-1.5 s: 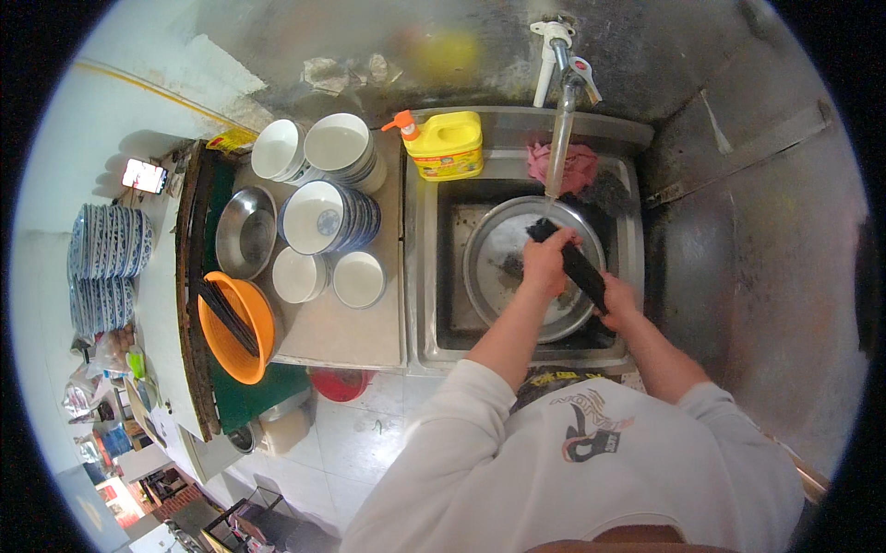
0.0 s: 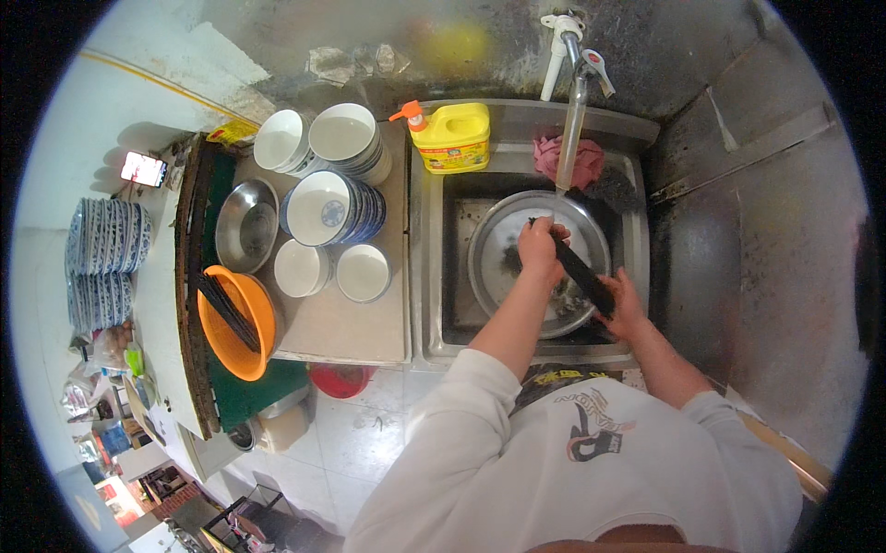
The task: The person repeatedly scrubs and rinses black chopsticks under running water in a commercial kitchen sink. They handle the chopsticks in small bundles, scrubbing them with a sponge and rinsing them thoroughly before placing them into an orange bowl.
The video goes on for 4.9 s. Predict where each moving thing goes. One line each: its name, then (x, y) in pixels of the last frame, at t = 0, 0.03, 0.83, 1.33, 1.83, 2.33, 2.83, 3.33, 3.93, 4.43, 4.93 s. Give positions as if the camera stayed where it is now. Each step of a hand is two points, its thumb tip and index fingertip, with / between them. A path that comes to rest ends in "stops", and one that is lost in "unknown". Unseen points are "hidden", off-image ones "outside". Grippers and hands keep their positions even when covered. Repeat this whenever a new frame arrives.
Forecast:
right hand: (611, 272)/(600, 281) (614, 272)/(602, 281) (613, 272)/(598, 282) (613, 271)/(598, 278) (602, 277)/(590, 286) (597, 280)/(587, 292) (597, 281)/(587, 294) (605, 279)/(593, 287) (606, 281)/(596, 292) (609, 275)/(596, 284) (612, 280)/(602, 288)

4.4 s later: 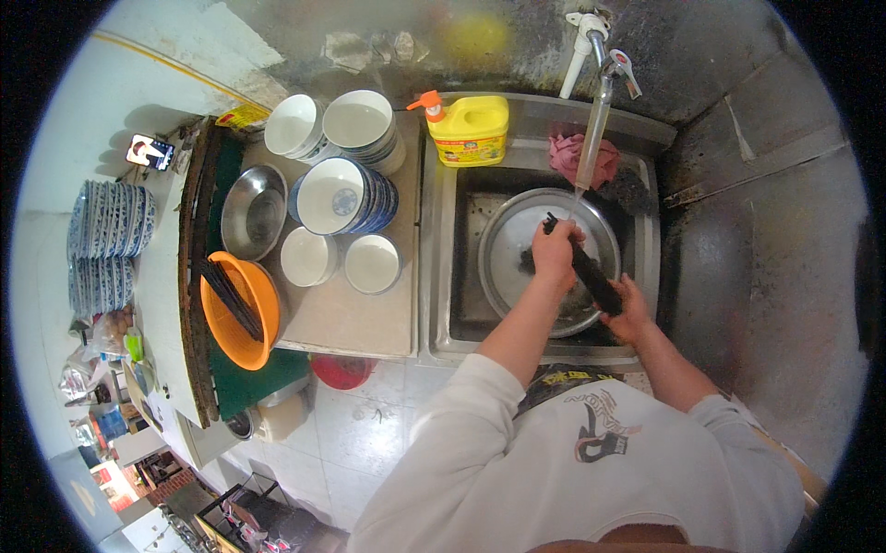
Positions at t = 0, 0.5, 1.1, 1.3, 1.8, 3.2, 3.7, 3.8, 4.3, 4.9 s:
bundle of black chopsticks: (587, 270) (595, 267) (588, 278) (591, 267) (588, 277) (524, 228) (510, 274) (512, 284) (186, 319) (249, 269)
left hand: (573, 221)/(570, 222) (580, 224)/(577, 226) (578, 221)/(574, 224) (573, 220)/(570, 223) (578, 227)/(575, 227) (502, 203)/(498, 195) (520, 252)/(519, 253) (518, 265)/(517, 266) (209, 321)/(205, 315) (251, 266)/(246, 260)
right hand: (619, 277)/(606, 286) (622, 282)/(611, 290) (609, 286)/(598, 296) (619, 280)/(607, 288) (609, 284)/(599, 295) (582, 245)/(571, 249) (582, 300)/(581, 290) (585, 302)/(585, 292) (584, 312)/(586, 306) (576, 352)/(576, 350)

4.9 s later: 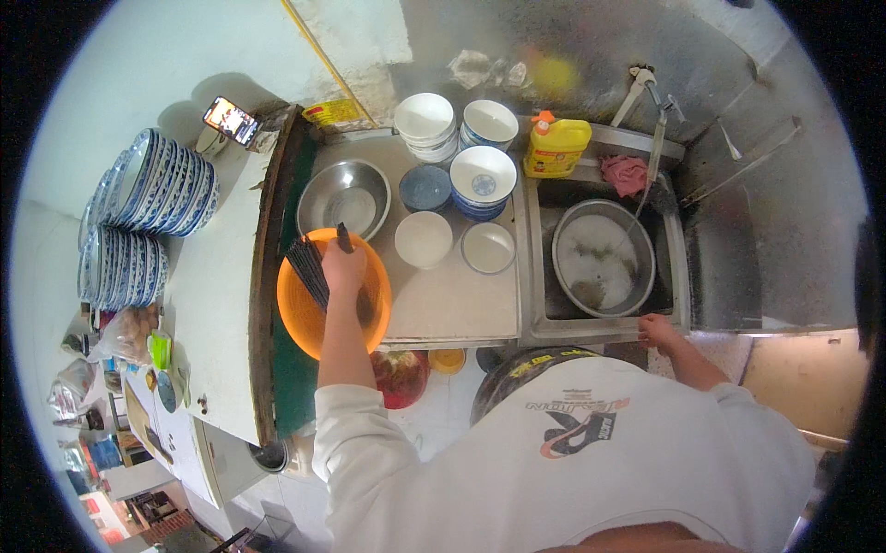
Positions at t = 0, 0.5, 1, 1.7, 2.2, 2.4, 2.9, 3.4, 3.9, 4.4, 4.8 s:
bundle of black chopsticks: (346, 256) (358, 270) stops
bundle of black chopsticks: hidden hidden hidden (569, 289) (591, 256) (602, 248) (628, 250) (629, 242) (628, 244) (633, 248) (635, 250)
left hand: (356, 249)/(345, 246) (369, 255)/(337, 232) (470, 318)/(456, 307) (530, 351)/(516, 343) (606, 259)/(589, 261) (599, 228)/(598, 235) (617, 214)/(621, 223) (612, 200)/(619, 209) (617, 201)/(622, 211) (625, 201)/(627, 209) (625, 202)/(629, 210)
right hand: (640, 320)/(636, 322) (638, 324)/(635, 326) (625, 299)/(628, 285) (575, 299)/(575, 277) (595, 273)/(591, 267) (617, 259)/(610, 246) (650, 254)/(638, 261) (646, 252)/(642, 258) (644, 258)/(639, 264) stops

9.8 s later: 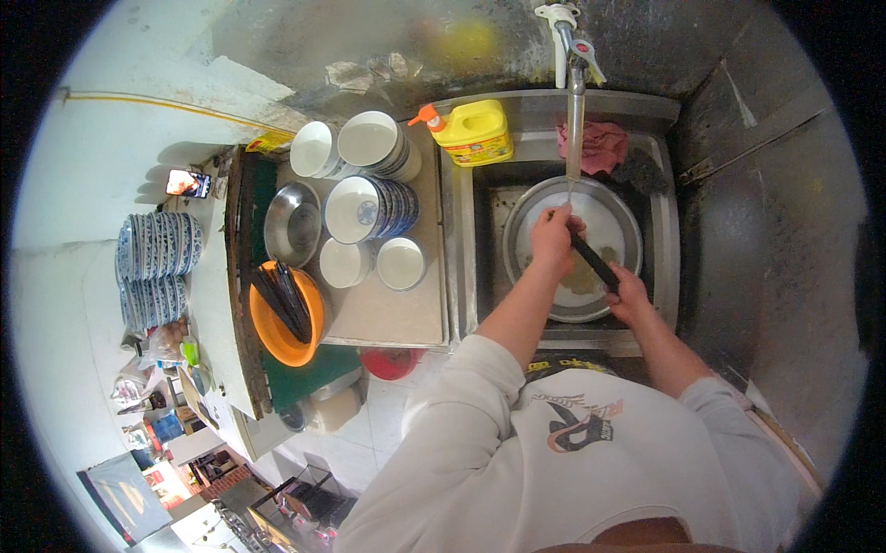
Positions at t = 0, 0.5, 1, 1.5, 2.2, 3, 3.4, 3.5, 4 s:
bundle of black chopsticks: (587, 254) (592, 251) (603, 256) (601, 255) (604, 256) (548, 233) (538, 239) (547, 239) (614, 246)
left hand: (560, 203)/(568, 213) (570, 199)/(577, 207) (575, 196)/(580, 203) (566, 197)/(573, 204) (578, 204)/(584, 212) (508, 191)/(519, 205) (499, 196)/(504, 205) (510, 197)/(515, 204) (588, 204)/(592, 212)
right hand: (615, 260)/(608, 269) (618, 257)/(609, 267) (628, 258)/(619, 268) (626, 255)/(618, 266) (626, 260)/(619, 270) (571, 219)/(569, 233) (554, 227)/(555, 243) (572, 231)/(571, 244) (644, 259)/(639, 273)

